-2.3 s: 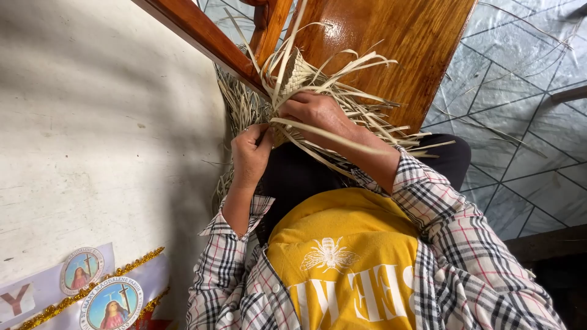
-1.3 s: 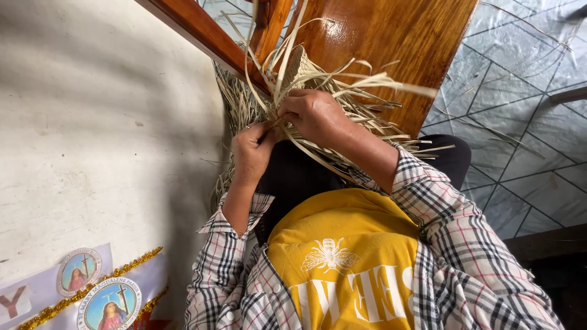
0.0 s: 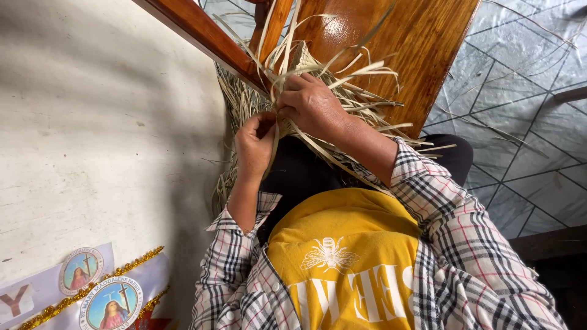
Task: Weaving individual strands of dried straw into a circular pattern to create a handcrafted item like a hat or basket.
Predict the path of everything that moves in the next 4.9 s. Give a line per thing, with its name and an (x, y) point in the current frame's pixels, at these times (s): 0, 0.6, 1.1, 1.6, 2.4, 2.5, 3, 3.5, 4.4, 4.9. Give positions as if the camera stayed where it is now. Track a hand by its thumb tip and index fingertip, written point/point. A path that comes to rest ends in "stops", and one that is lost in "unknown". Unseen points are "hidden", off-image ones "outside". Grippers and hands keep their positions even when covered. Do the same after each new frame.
left hand: (277, 124)/(277, 116) (271, 119)/(274, 113) (278, 118)/(280, 120) (281, 122)/(282, 121) (284, 122)/(283, 124) (282, 121)/(284, 124) (277, 122)/(282, 127) (276, 124)/(280, 129) (280, 122)/(281, 124) (273, 123)/(278, 116)
right hand: (277, 114)/(283, 109) (280, 115)/(288, 112) (285, 120)/(291, 122) (288, 120)/(290, 120) (285, 121)/(284, 120) (288, 121)/(286, 121) (289, 119)/(291, 121) (283, 118)/(285, 119) (279, 122)/(281, 116) (285, 116)/(285, 112)

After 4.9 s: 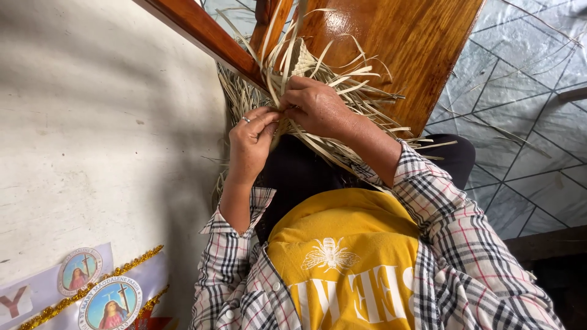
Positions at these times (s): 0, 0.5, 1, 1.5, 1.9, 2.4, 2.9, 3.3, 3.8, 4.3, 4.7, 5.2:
partly woven straw piece: (301, 88) (304, 89) (304, 89) (302, 90) (303, 90) (303, 91) (303, 91) (301, 94) (300, 94) (297, 109) stops
left hand: (275, 121)/(280, 115) (278, 121)/(286, 120) (286, 122)/(282, 116) (285, 124)/(282, 118) (285, 120)/(282, 115) (278, 118)/(281, 116) (282, 120)/(282, 119) (282, 123)/(279, 121) (290, 126)/(288, 125) (292, 149)/(290, 145) stops
right hand: (286, 114)/(287, 111) (287, 115)/(289, 112) (288, 114)/(290, 112) (286, 115)/(288, 111) (287, 115)/(290, 109) (285, 127)/(291, 116) (288, 118)/(290, 118) (347, 52)/(343, 60) (283, 122)/(288, 119) (298, 162)/(299, 158) (331, 169)/(332, 160) (298, 158)/(300, 150)

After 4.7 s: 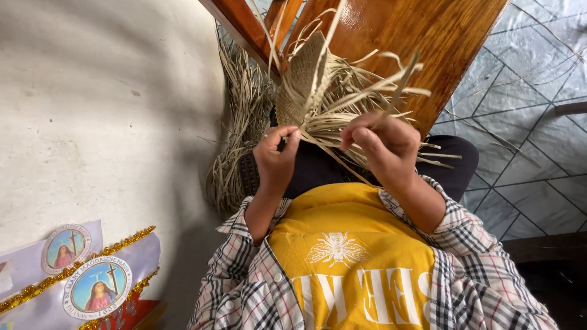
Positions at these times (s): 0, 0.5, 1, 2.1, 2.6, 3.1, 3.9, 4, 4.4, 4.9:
partly woven straw piece: (310, 92) (310, 93) (313, 89) (314, 81) (317, 85) (317, 85) (311, 80) (313, 80) stops
left hand: (299, 133)/(297, 129) (299, 133)/(298, 130) (302, 130)/(301, 128) (300, 116)/(302, 116) (301, 127)/(304, 126) (292, 121)/(287, 117) (283, 106)/(278, 109) (285, 105)/(285, 103) (289, 108)/(288, 104) (293, 102)/(292, 103)
right hand: (341, 158)/(342, 149) (306, 145)/(309, 136) (312, 134)/(316, 129) (308, 109)/(321, 108) (278, 100)/(290, 103) (284, 104)/(290, 101) (310, 124)/(313, 118) (308, 127)/(310, 122) (322, 87)/(320, 89) (306, 117)/(313, 118)

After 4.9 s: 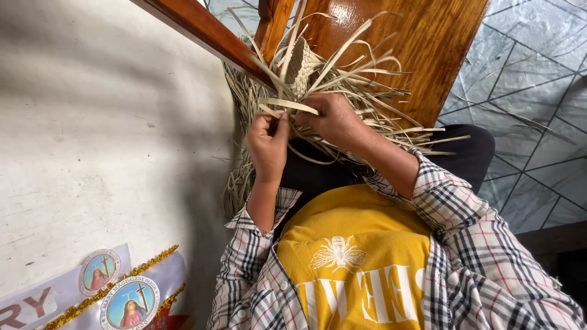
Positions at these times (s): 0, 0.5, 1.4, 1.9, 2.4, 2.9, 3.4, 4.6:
left hand: (283, 114)/(282, 115) (281, 118)/(282, 121) (292, 112)/(292, 120) (292, 112)/(294, 121) (297, 112)/(298, 118) (291, 119)/(290, 121) (294, 114)/(293, 116) (294, 117)/(281, 93)
right hand: (299, 126)/(306, 126) (290, 110)/(293, 98) (285, 100)/(281, 106) (308, 106)/(299, 104) (290, 109)/(302, 105) (301, 135)/(310, 130) (375, 71)/(304, 143) (278, 139)/(276, 133)

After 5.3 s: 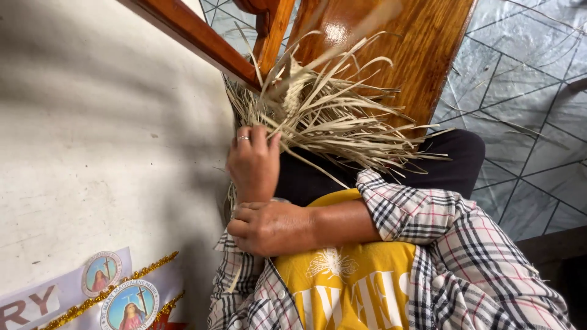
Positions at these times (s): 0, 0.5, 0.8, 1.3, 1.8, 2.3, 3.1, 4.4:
left hand: (282, 136)/(263, 134) (270, 131)/(266, 140) (276, 137)/(277, 146) (277, 134)/(280, 143) (288, 139)/(289, 143) (285, 142)/(287, 147) (285, 135)/(288, 143) (292, 141)/(295, 143)
right hand: (239, 236)/(250, 237) (296, 120)/(293, 118) (282, 135)/(283, 129) (291, 123)/(289, 121) (290, 135)/(293, 138) (297, 138)/(299, 136) (308, 123)/(308, 121) (297, 139)/(290, 138)

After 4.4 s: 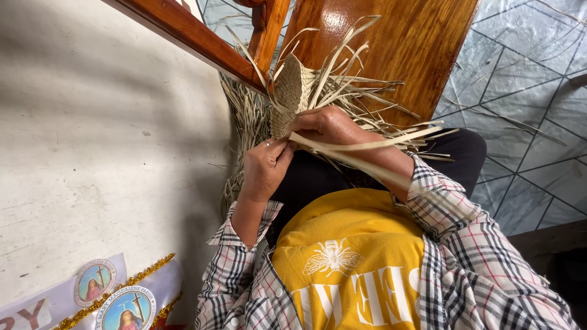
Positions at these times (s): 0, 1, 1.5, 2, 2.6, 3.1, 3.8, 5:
left hand: (292, 140)/(295, 143) (293, 136)/(291, 133) (296, 144)/(297, 145) (281, 140)/(278, 140) (290, 143)/(293, 146) (284, 140)/(287, 143) (286, 139)/(284, 134) (283, 138)/(285, 138)
right hand: (297, 138)/(290, 137) (292, 135)/(289, 130) (297, 149)/(294, 137) (368, 74)/(363, 77) (284, 135)/(287, 132) (277, 143)/(274, 139) (298, 150)/(292, 148) (282, 125)/(289, 124)

